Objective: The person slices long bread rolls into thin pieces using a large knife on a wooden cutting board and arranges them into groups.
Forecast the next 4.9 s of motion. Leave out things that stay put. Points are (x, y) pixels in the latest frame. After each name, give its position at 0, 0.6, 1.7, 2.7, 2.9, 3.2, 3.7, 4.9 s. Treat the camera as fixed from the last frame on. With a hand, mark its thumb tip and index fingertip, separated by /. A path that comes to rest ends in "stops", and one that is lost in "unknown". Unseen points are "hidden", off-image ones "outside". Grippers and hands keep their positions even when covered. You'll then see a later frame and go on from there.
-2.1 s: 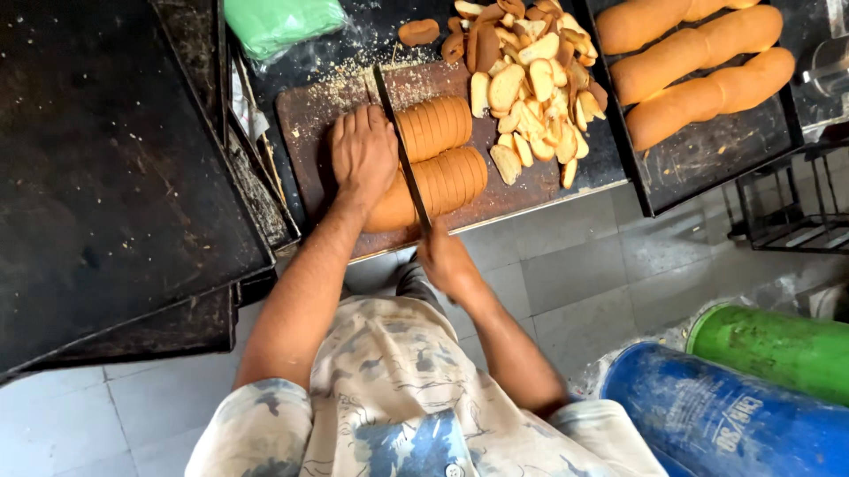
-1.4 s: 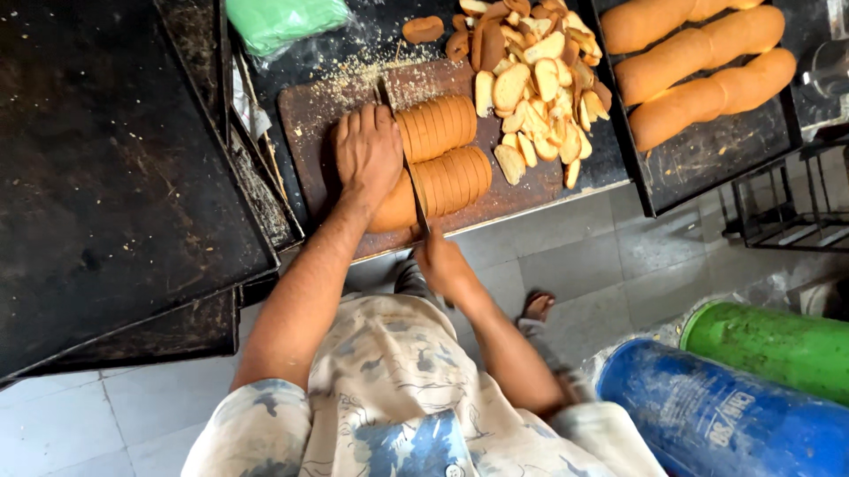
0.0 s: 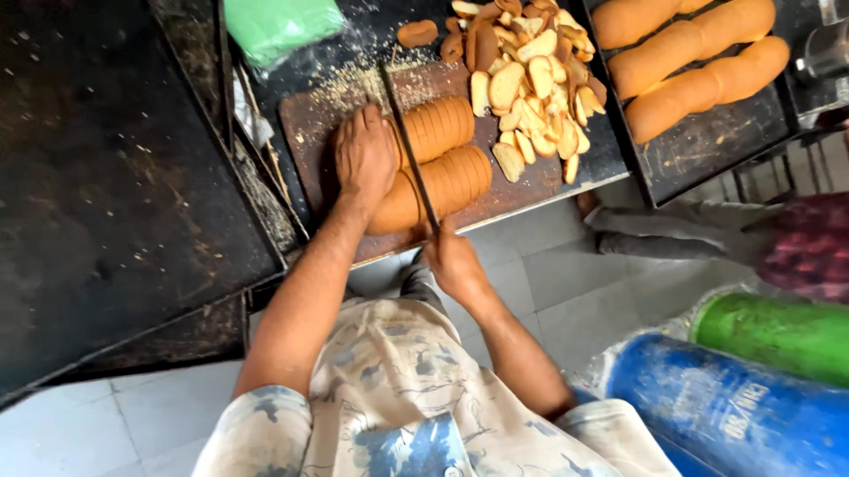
large long-bladed knife: (411, 159) (404, 176) (417, 228) (410, 223) (404, 180) (394, 158) (396, 170) (407, 230)
right hand: (427, 239)/(437, 227) (421, 259)/(432, 247) (425, 274)/(435, 268) (416, 262)/(425, 255) (423, 252)/(434, 239) (418, 241)/(426, 227) (415, 250)/(425, 239) (412, 270)/(421, 260)

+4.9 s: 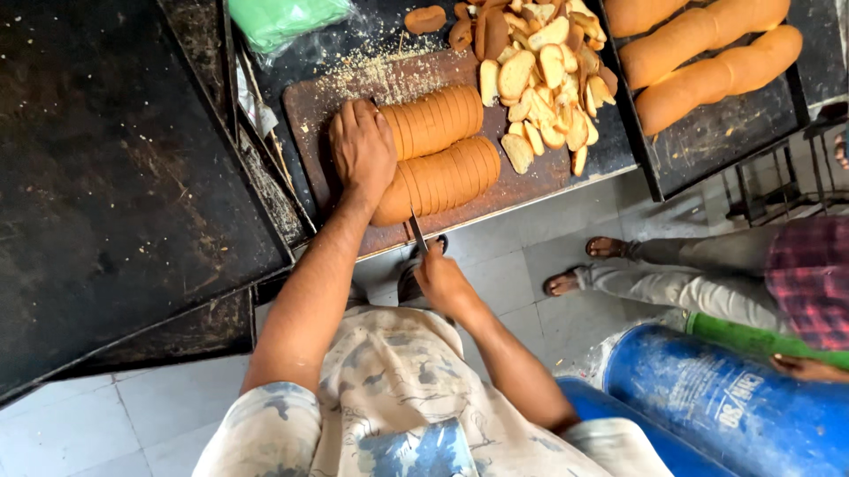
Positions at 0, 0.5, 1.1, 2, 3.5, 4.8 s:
large long-bladed knife: (413, 223) (412, 223) (410, 219) (412, 225) (410, 226) (404, 175)
left hand: (379, 113)/(370, 108) (378, 114)/(366, 104) (375, 134)/(361, 106) (375, 144)/(357, 118) (373, 148)/(356, 126) (376, 129)/(366, 118)

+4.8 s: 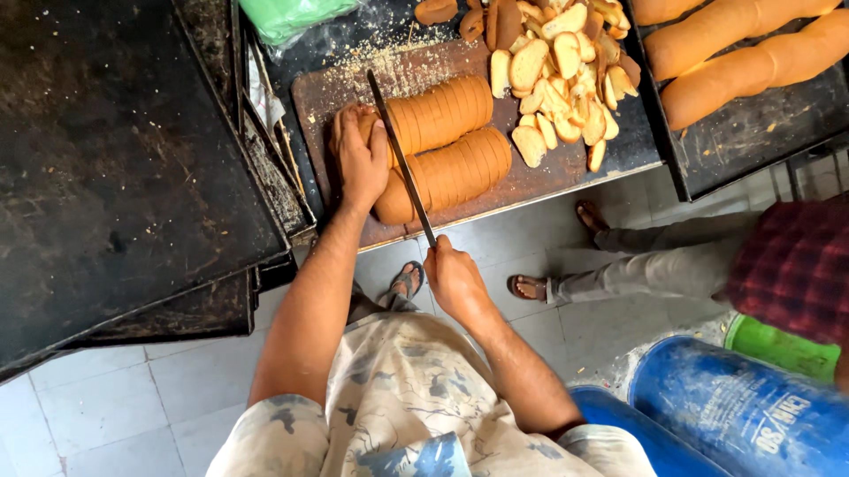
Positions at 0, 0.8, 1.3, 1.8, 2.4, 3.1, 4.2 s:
large long-bladed knife: (405, 170) (403, 173) (397, 160) (394, 148) (412, 205) stops

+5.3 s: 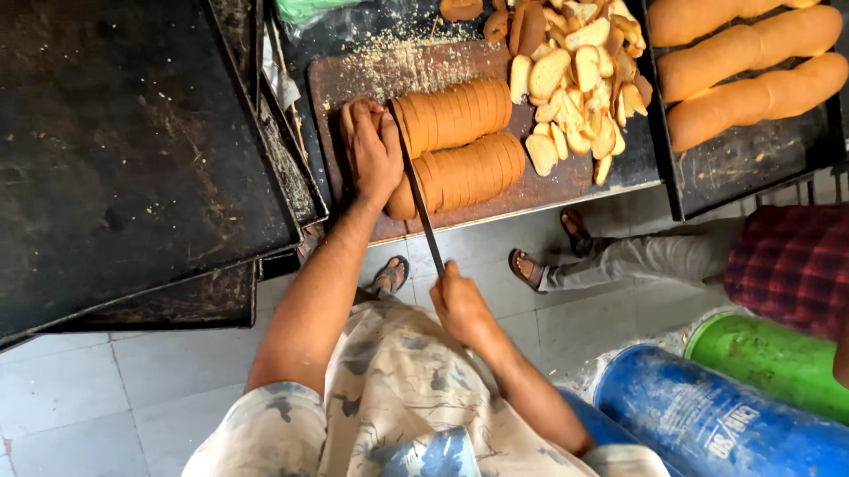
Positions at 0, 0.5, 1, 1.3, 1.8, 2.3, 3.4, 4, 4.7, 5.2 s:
large long-bladed knife: (419, 201) (413, 192) (408, 190) (418, 226) (403, 149) (415, 195) (409, 197) (409, 211) (506, 194) (510, 216)
left hand: (384, 114)/(374, 106) (385, 116)/(376, 108) (384, 117)/(378, 111) (384, 116)/(377, 110) (379, 120)/(374, 107) (380, 121)/(375, 116) (377, 119)/(374, 115) (379, 121)/(375, 113) (396, 137)/(376, 115) (398, 158)/(366, 133)
right hand: (427, 267)/(438, 258) (422, 256)/(434, 251) (419, 255)/(431, 247) (425, 278)/(436, 271) (427, 241)/(438, 235) (422, 263)/(434, 254) (419, 262)/(432, 257) (420, 262)/(430, 249) (494, 286)/(499, 288) (507, 309)/(506, 308)

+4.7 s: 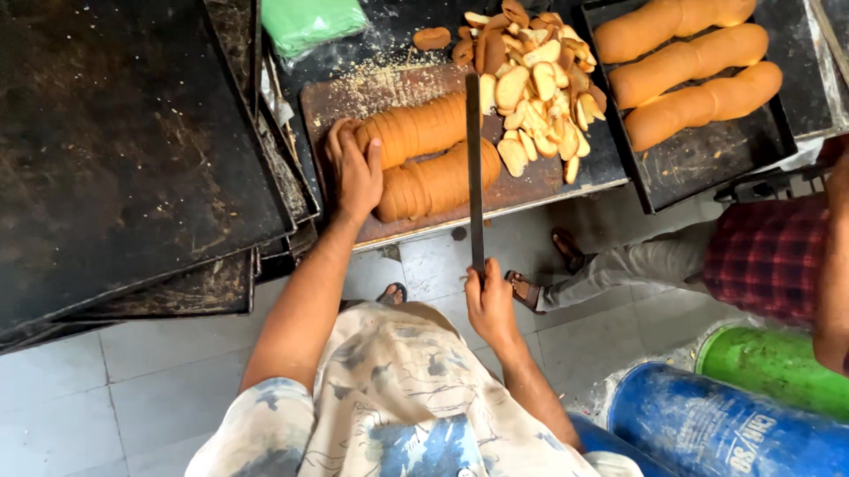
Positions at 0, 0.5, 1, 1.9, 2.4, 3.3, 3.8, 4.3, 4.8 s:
large long-bladed knife: (475, 186) (484, 209) (472, 193) (346, 200) (360, 221) (356, 209) (346, 196) (348, 193) (453, 130)
bread end piece: (350, 140) (348, 143) (363, 189) (358, 213) (362, 212) (361, 212) (358, 213) (358, 215) (390, 191)
left hand: (375, 142)/(356, 124) (377, 159)/(347, 136) (379, 203)/(355, 182) (356, 221)/(344, 201) (355, 216)/(343, 199) (351, 211)/(345, 196) (349, 210)/(346, 197) (352, 222)/(347, 203) (391, 198)/(389, 173)
right hand: (471, 271)/(477, 273) (485, 291)/(484, 292) (470, 281)/(471, 285) (384, 267)/(391, 265) (387, 285)/(397, 278) (387, 287)/(395, 273) (378, 276)/(387, 266) (379, 260)/(387, 249) (452, 223)/(452, 220)

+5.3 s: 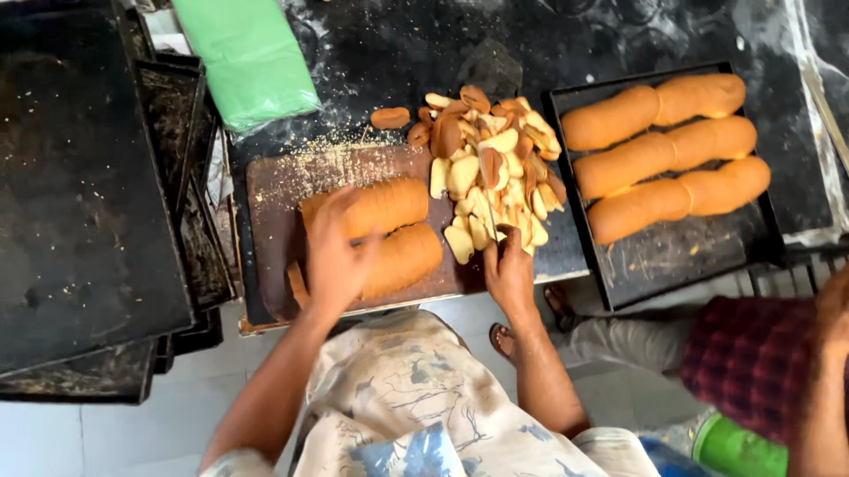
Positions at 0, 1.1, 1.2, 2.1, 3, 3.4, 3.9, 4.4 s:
large long-bladed knife: (488, 205) (465, 174) stops
sliced bread roll: (369, 209) (365, 215) (365, 218) (373, 188) (587, 231) (640, 259) (652, 261) (634, 274)
left hand: (377, 228)/(354, 193) (321, 251)/(296, 211) (320, 254)/(299, 212) (345, 227)/(331, 167) (548, 255)/(557, 207) (617, 279)/(612, 236) (635, 301)/(628, 268) (518, 275)/(502, 248)
right hand: (493, 241)/(502, 230) (405, 225)/(424, 185) (401, 232)/(419, 181) (406, 219)/(402, 148) (606, 262)/(618, 205) (655, 285)/(663, 235) (679, 267)/(677, 231) (656, 232)/(669, 225)

